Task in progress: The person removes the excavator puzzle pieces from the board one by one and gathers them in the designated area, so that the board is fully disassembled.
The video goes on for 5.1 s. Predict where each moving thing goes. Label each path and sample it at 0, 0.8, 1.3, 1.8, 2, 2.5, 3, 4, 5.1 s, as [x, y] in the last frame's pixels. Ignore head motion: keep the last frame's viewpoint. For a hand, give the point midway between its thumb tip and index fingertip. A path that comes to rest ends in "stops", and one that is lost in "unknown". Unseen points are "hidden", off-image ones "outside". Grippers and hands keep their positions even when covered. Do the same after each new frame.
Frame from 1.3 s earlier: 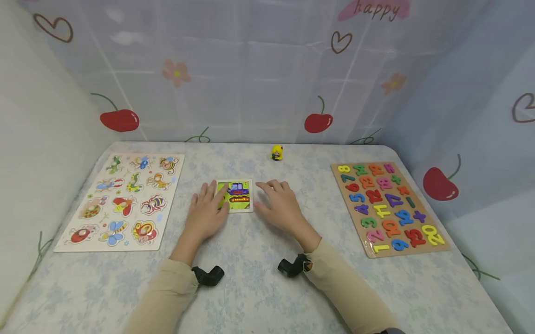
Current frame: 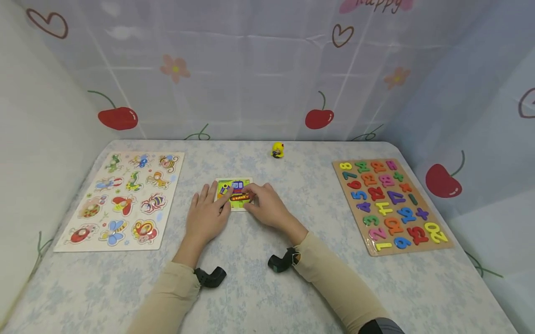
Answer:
green puzzle piece with red track end: [244, 199] [274, 201] [310, 199] [316, 199] stops
right hand: [245, 199] [275, 198] [312, 194] [318, 195] [318, 196] [317, 196] [317, 197] [246, 201] [243, 199]

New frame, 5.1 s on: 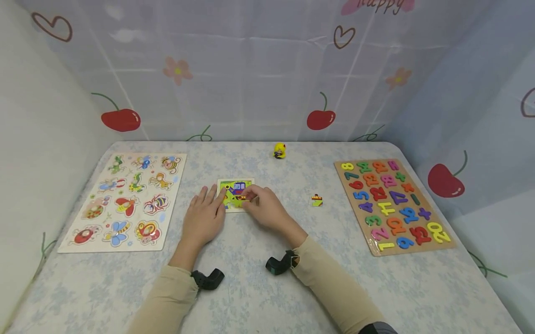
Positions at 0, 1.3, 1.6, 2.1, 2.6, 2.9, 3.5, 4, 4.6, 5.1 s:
green puzzle piece with dark track edge: [237, 201] [289, 197] stops
right hand: [245, 200] [295, 195] [296, 196] [295, 199] [288, 194] [270, 195] [233, 201] [226, 201] stops

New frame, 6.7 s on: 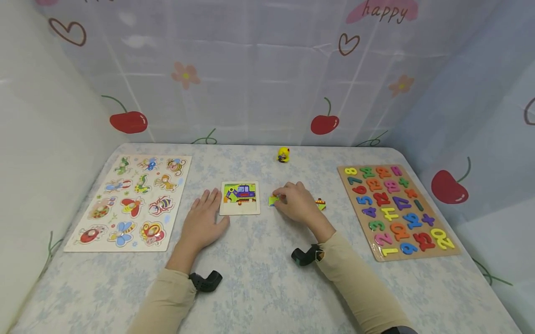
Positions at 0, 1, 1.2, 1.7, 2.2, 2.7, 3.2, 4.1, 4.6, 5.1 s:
left hand: [226, 203] [238, 189] stops
right hand: [276, 200] [252, 195] stops

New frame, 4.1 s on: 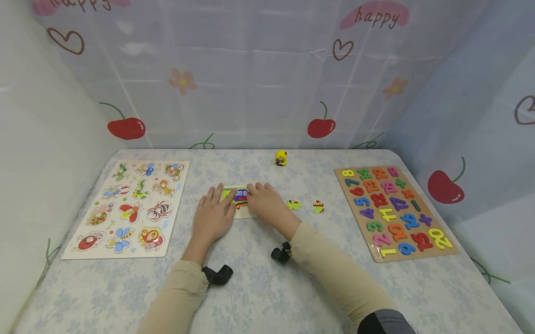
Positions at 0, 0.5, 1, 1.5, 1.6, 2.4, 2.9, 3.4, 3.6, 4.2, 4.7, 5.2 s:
purple excavator rear puzzle piece: [245, 199] [245, 199] [245, 199] [247, 199] [247, 199] [249, 200] [248, 200] [249, 199] [250, 198] [255, 195] [294, 184] [316, 184]
right hand: [254, 198] [253, 200] [252, 201] [252, 202] [252, 202] [250, 202] [252, 204] [253, 201] [254, 201] [257, 197] [294, 184] [317, 184]

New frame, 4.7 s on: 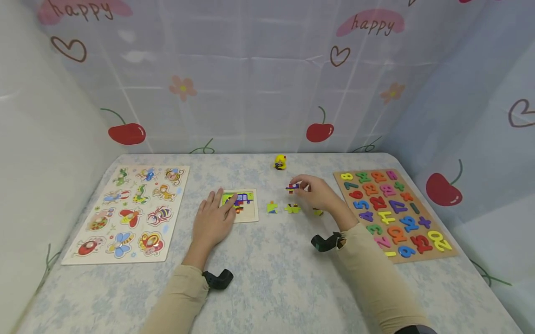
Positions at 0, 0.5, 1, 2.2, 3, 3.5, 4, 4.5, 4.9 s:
purple excavator rear puzzle piece: [293, 187] [316, 188] stops
purple and red cross-shaped puzzle piece: [239, 206] [239, 206] [239, 206] [239, 206] [239, 206] [239, 204] [239, 202] [244, 199] [280, 188]
right hand: [294, 187] [317, 188] [317, 190] [280, 192] [239, 206] [238, 205] [238, 205] [245, 202] [280, 189]

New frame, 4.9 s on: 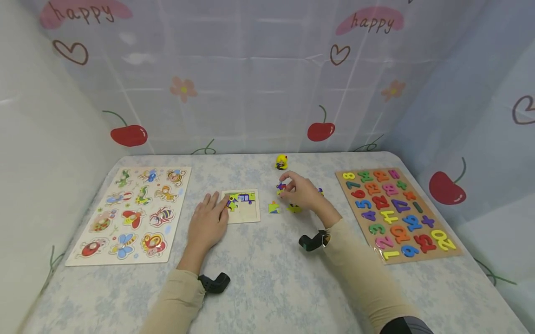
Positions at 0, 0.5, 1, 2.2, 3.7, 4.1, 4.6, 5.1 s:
purple and red cross-shaped puzzle piece: [282, 188] [294, 186] stops
right hand: [281, 188] [295, 187] [296, 189] [243, 200] [236, 206] [234, 204] [234, 204] [235, 208]

